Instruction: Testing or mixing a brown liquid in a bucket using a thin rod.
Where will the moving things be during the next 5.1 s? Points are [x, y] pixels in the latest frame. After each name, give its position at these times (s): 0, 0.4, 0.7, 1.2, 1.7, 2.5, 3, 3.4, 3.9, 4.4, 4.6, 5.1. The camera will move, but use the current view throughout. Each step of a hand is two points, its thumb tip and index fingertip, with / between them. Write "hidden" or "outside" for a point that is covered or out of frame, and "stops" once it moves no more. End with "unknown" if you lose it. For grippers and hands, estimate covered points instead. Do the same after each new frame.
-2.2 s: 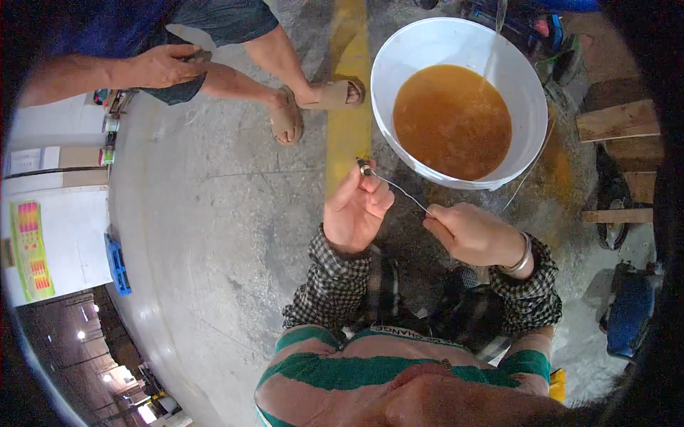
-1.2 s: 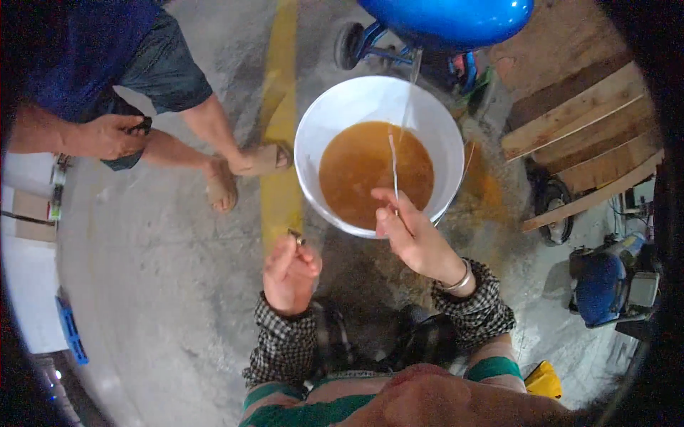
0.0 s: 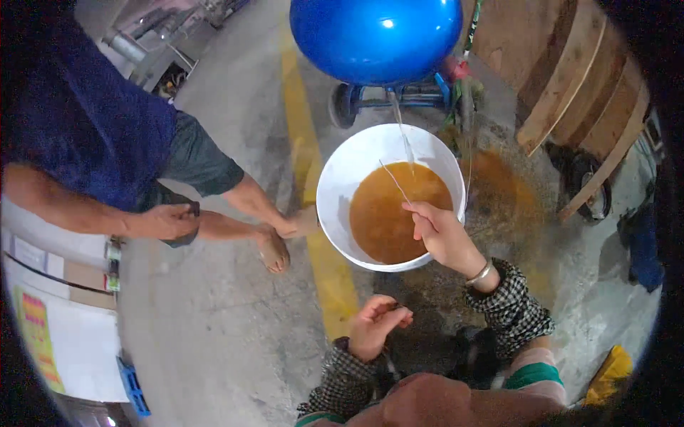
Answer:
thin bent metal wire: [402, 192] [426, 211] [387, 198] [382, 208] [384, 205] [386, 199] [385, 200] [385, 202] [386, 202] [396, 199] [514, 112] hidden
left hand: [398, 312]/[395, 302] [407, 309]/[404, 305] [408, 309]/[404, 304] [411, 310]/[407, 305] [414, 312]/[411, 303] [437, 318]/[438, 303] [430, 315]/[430, 302] [433, 315]/[430, 300] [435, 313]/[431, 300] [440, 319]/[436, 310] [421, 324]/[418, 316] [430, 321]/[424, 312]
right hand: [419, 219]/[408, 204] [376, 215]/[363, 194] [395, 224]/[382, 214] [389, 227]/[381, 223] [387, 231]/[381, 226] [387, 223]/[384, 224] [386, 227]/[384, 227] [386, 224]/[385, 227] [386, 224]/[386, 227] [404, 221]/[395, 214] [510, 143]/[490, 130] [635, 101]/[611, 56]

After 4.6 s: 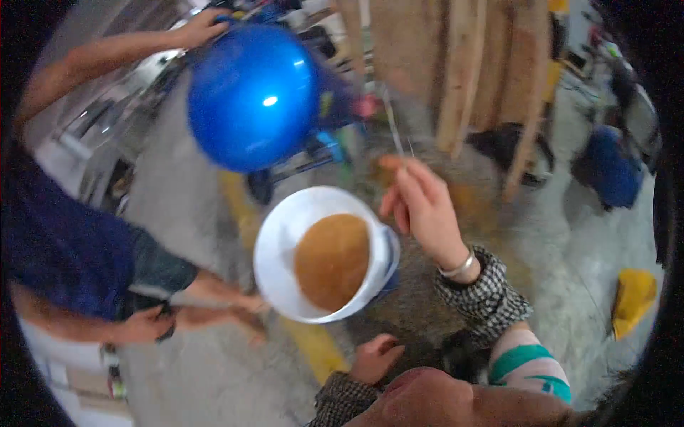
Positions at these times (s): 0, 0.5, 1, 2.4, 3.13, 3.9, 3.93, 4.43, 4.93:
thin bent metal wire: [398, 144] [488, 47] [426, 188] [375, 194] [360, 208] [367, 201] stops
left hand: [401, 348]/[396, 341] [409, 342]/[401, 336] [413, 342]/[406, 334] stops
right hand: [400, 176]/[381, 170] [504, 73]/[468, 38] [424, 171]/[404, 141] [375, 200]/[355, 179] [359, 219]/[338, 212] [365, 213]/[346, 205] stops

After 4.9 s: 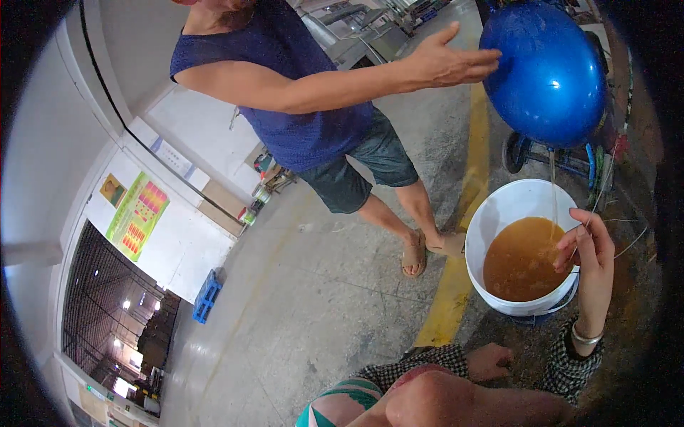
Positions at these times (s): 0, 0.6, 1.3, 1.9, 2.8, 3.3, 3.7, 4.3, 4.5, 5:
thin bent metal wire: [589, 221] [585, 220] [592, 223] [585, 221] [585, 225] [585, 225] [586, 223] [581, 207] [579, 202] [570, 206]
right hand: [582, 225]/[572, 212] [579, 225]/[568, 212] [583, 226]/[572, 215] [578, 226]/[568, 214] [577, 227]/[568, 214] [580, 224]/[567, 216] [579, 222]/[567, 215] [569, 226]/[556, 214] [571, 225]/[563, 207] [566, 235]/[564, 213]

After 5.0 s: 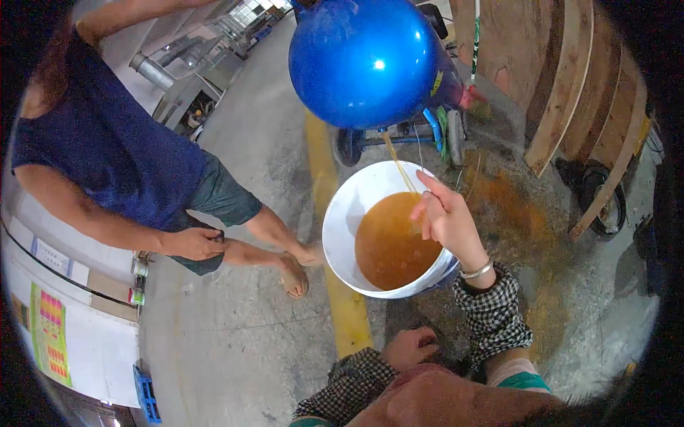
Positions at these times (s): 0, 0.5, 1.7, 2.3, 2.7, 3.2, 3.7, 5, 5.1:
thin bent metal wire: [422, 165] [437, 167] [422, 164] [424, 168] [418, 162] hidden hidden [431, 186] [430, 184]
right hand: [428, 194]/[419, 175] [444, 192]/[434, 176] [427, 179]/[419, 170] [429, 180]/[420, 178] [418, 169]/[414, 163] [426, 182]/[418, 171] [438, 189]/[428, 175] [443, 221]/[431, 188] [441, 217]/[430, 188]

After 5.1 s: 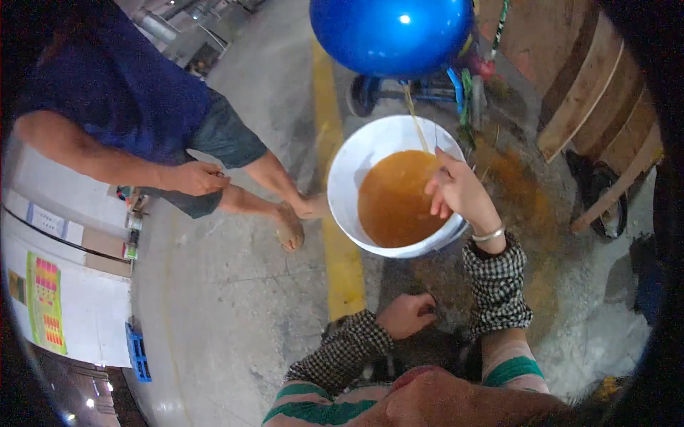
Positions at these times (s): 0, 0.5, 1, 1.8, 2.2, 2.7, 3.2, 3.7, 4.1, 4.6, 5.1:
thin bent metal wire: [436, 144] [440, 146] [446, 99] [463, 103] [454, 109] [453, 112] [458, 119] [434, 121] [417, 122] [434, 145] [432, 151]
right hand: [444, 180]/[436, 148] [447, 166]/[442, 143] [454, 147]/[452, 111] [464, 142]/[466, 109] [459, 151]/[455, 118] [455, 155]/[450, 122] [462, 159]/[460, 123] [440, 174]/[435, 137] [424, 160]/[419, 126] [436, 182]/[432, 148] [436, 196]/[425, 179]

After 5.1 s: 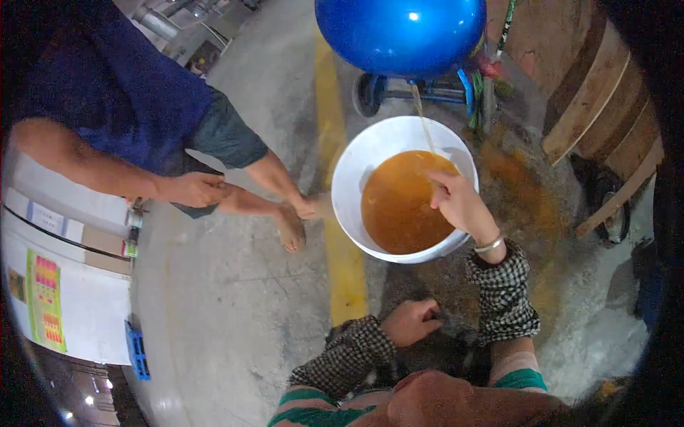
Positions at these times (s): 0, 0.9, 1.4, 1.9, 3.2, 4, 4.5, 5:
right hand: [439, 191]/[429, 174] [442, 184]/[436, 168] [448, 176]/[443, 159] stops

